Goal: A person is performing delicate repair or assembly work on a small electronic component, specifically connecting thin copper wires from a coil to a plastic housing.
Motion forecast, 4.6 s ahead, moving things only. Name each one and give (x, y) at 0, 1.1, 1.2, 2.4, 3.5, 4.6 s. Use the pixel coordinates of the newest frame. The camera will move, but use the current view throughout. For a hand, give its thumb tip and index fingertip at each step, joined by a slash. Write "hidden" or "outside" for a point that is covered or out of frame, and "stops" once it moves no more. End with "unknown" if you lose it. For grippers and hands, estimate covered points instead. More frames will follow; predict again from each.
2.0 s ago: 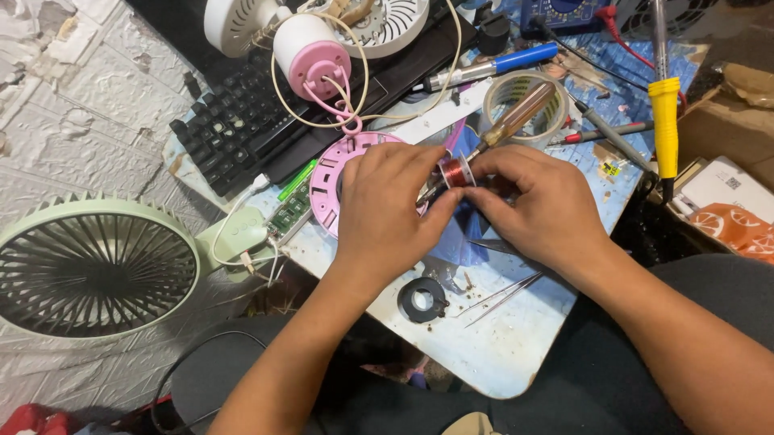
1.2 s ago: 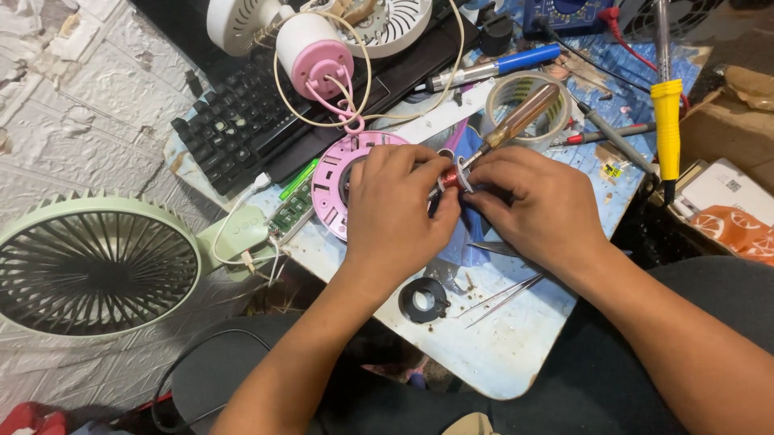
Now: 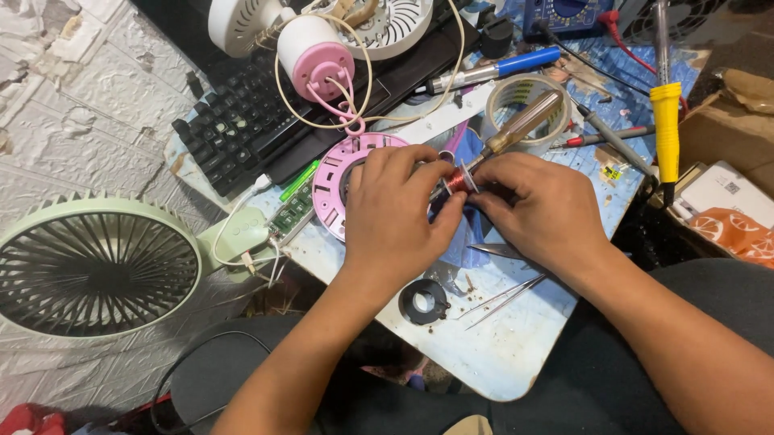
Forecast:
left hand: (458, 196)/(450, 174) (441, 174)/(456, 133) (441, 174)/(456, 134) (434, 202)/(451, 160) (454, 190)/(450, 168) (441, 186)/(442, 179)
right hand: (477, 196)/(476, 183) (475, 198)/(467, 184) (476, 197)/(468, 184) (473, 189)/(469, 175) (477, 196)/(469, 181) (480, 181)/(474, 162)

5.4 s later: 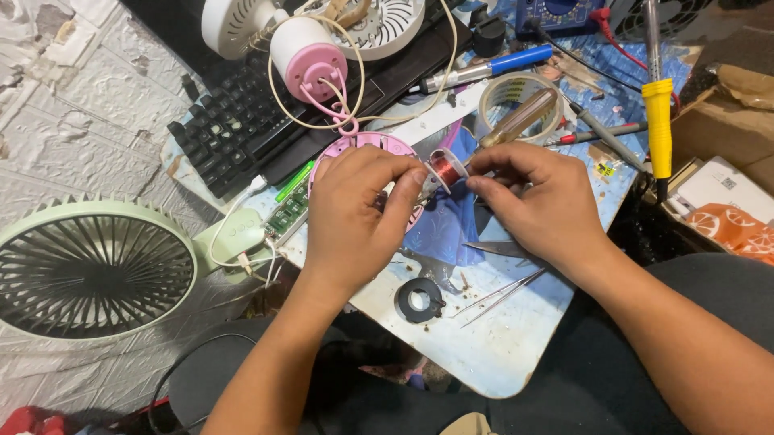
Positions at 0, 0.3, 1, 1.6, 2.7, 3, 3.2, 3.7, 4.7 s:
left hand: (418, 172)/(425, 174) (436, 187)/(440, 192) (412, 163)/(423, 169) (442, 173)/(445, 163) (428, 178)/(422, 169) (420, 150)/(425, 143) (408, 145)/(422, 133) (442, 193)/(453, 129) (423, 178)/(444, 125)
right hand: (477, 179)/(472, 162) (474, 176)/(469, 160) (475, 176)/(468, 162) (477, 176)/(468, 165) (479, 175)/(466, 161) (478, 175)/(464, 160) (478, 174)/(466, 157) (483, 168)/(478, 146) (501, 147)/(494, 138)

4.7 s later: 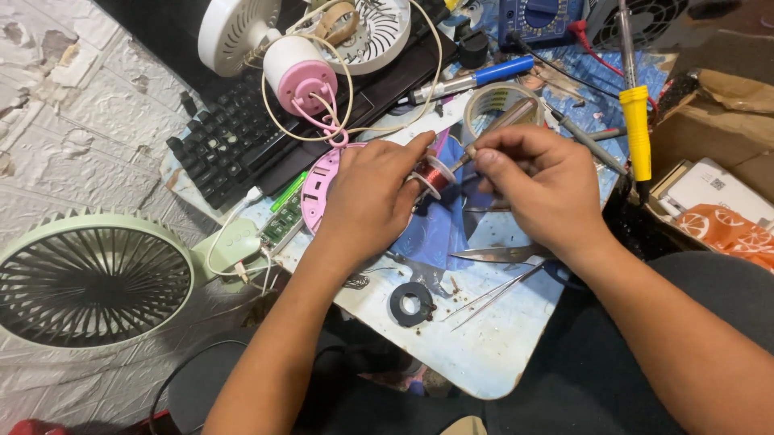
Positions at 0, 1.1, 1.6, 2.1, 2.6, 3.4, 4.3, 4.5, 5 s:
thin copper wire strand: hidden hidden hidden hidden hidden (484, 215) (456, 210) (456, 215) (451, 207)
left hand: (413, 186)/(431, 134) (413, 185)/(429, 128) (459, 202)/(432, 139) (452, 201)/(440, 139) (443, 190)/(424, 142) (435, 216)/(456, 222) (444, 226)/(448, 221) (446, 235)/(448, 237) (451, 246)/(450, 221)
right hand: (484, 154)/(478, 146) (528, 163)/(526, 139) (526, 169)/(527, 145) (535, 186)/(538, 162) (562, 237)/(555, 206) (527, 226)/(515, 194) (484, 191)/(459, 188) (509, 176)/(489, 186) (459, 252)/(449, 272)

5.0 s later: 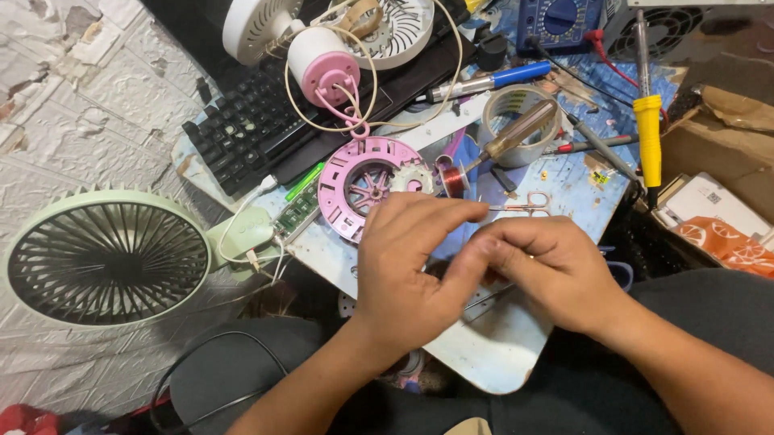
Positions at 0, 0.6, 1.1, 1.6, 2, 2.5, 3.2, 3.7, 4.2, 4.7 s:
small metal scissors: (519, 208) (519, 208) (519, 208) (515, 207) (495, 190) (533, 190) (577, 170) (520, 226) (505, 232) (501, 248)
left hand: (485, 236)/(483, 213) (491, 242)/(495, 233) (441, 200)/(445, 202) (443, 203)/(451, 204) (487, 223)/(493, 221) (487, 229)/(493, 231) (485, 226)/(491, 221) (471, 215)/(475, 208) (475, 216)/(480, 206) (466, 212)/(468, 201)
right hand: (482, 246)/(470, 267) (482, 259)/(469, 278) (569, 176)/(559, 163) (539, 215)/(527, 191) (514, 205)/(510, 197) (534, 207)/(525, 156) (552, 174)/(529, 141) (517, 212)/(494, 195) (504, 223)/(489, 192) (493, 238)/(491, 215)

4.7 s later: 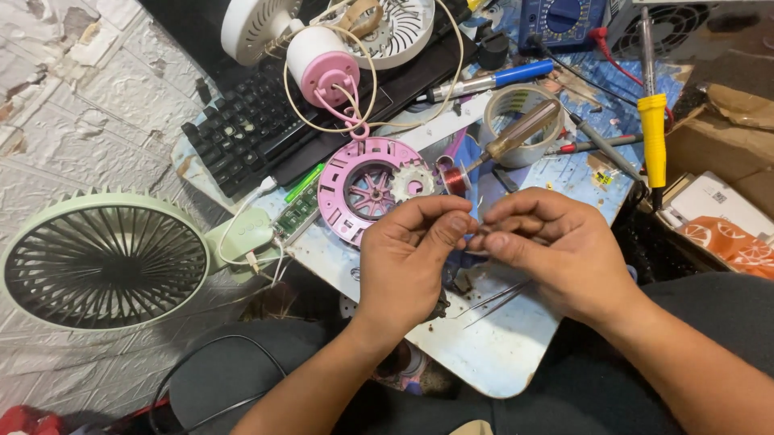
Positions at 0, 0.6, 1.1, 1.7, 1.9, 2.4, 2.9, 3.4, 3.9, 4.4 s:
left hand: (463, 217)/(466, 206) (470, 228)/(462, 198) (473, 231)/(464, 196) (472, 231)/(452, 199) (471, 231)/(445, 201) (472, 231)/(467, 210) (483, 231)/(488, 233) (484, 226)/(486, 226) (485, 229)/(491, 229) (477, 224)/(479, 229)
right hand: (492, 244)/(490, 220) (493, 238)/(480, 211) (490, 240)/(482, 224) (503, 229)/(492, 218) (504, 234)/(484, 207) (496, 235)/(488, 222) (497, 233)/(489, 218) (506, 231)/(493, 211) (503, 227)/(494, 215) (509, 223)/(491, 200)

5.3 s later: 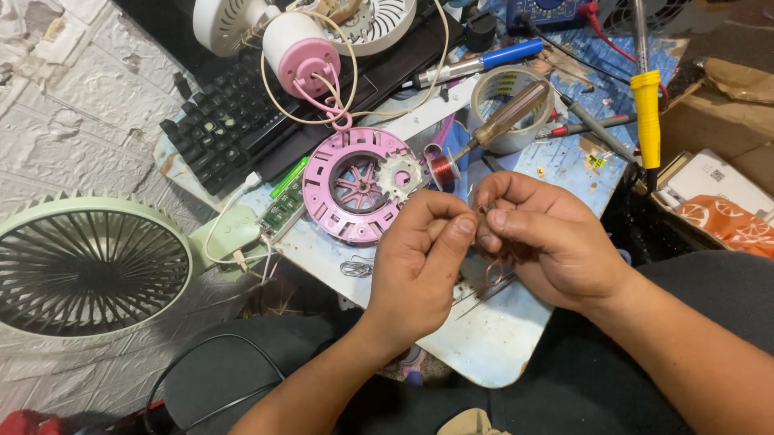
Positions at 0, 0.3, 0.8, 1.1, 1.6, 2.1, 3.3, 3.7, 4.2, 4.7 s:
small metal scissors: (496, 256) (498, 256) (496, 259) (500, 256) (500, 256) (489, 232) (505, 246) (505, 247) (497, 256) (493, 252)
thin copper wire strand: (469, 198) (471, 200) (469, 198) (471, 200) (470, 205) (469, 205) (471, 214) stops
left hand: (467, 223)/(473, 223) (464, 219)/(465, 222) (468, 222)/(472, 221) (466, 222)/(468, 224) (459, 213)/(466, 220) (459, 210)/(464, 223) (455, 214)/(461, 230) stops
right hand: (494, 214)/(481, 208) (497, 207)/(476, 193) (490, 218)/(477, 209) (497, 210)/(483, 204) (500, 220)/(480, 191) (488, 227)/(475, 201) (504, 213)/(492, 194) (509, 212)/(489, 188) (490, 224)/(474, 203) (487, 228)/(479, 216)

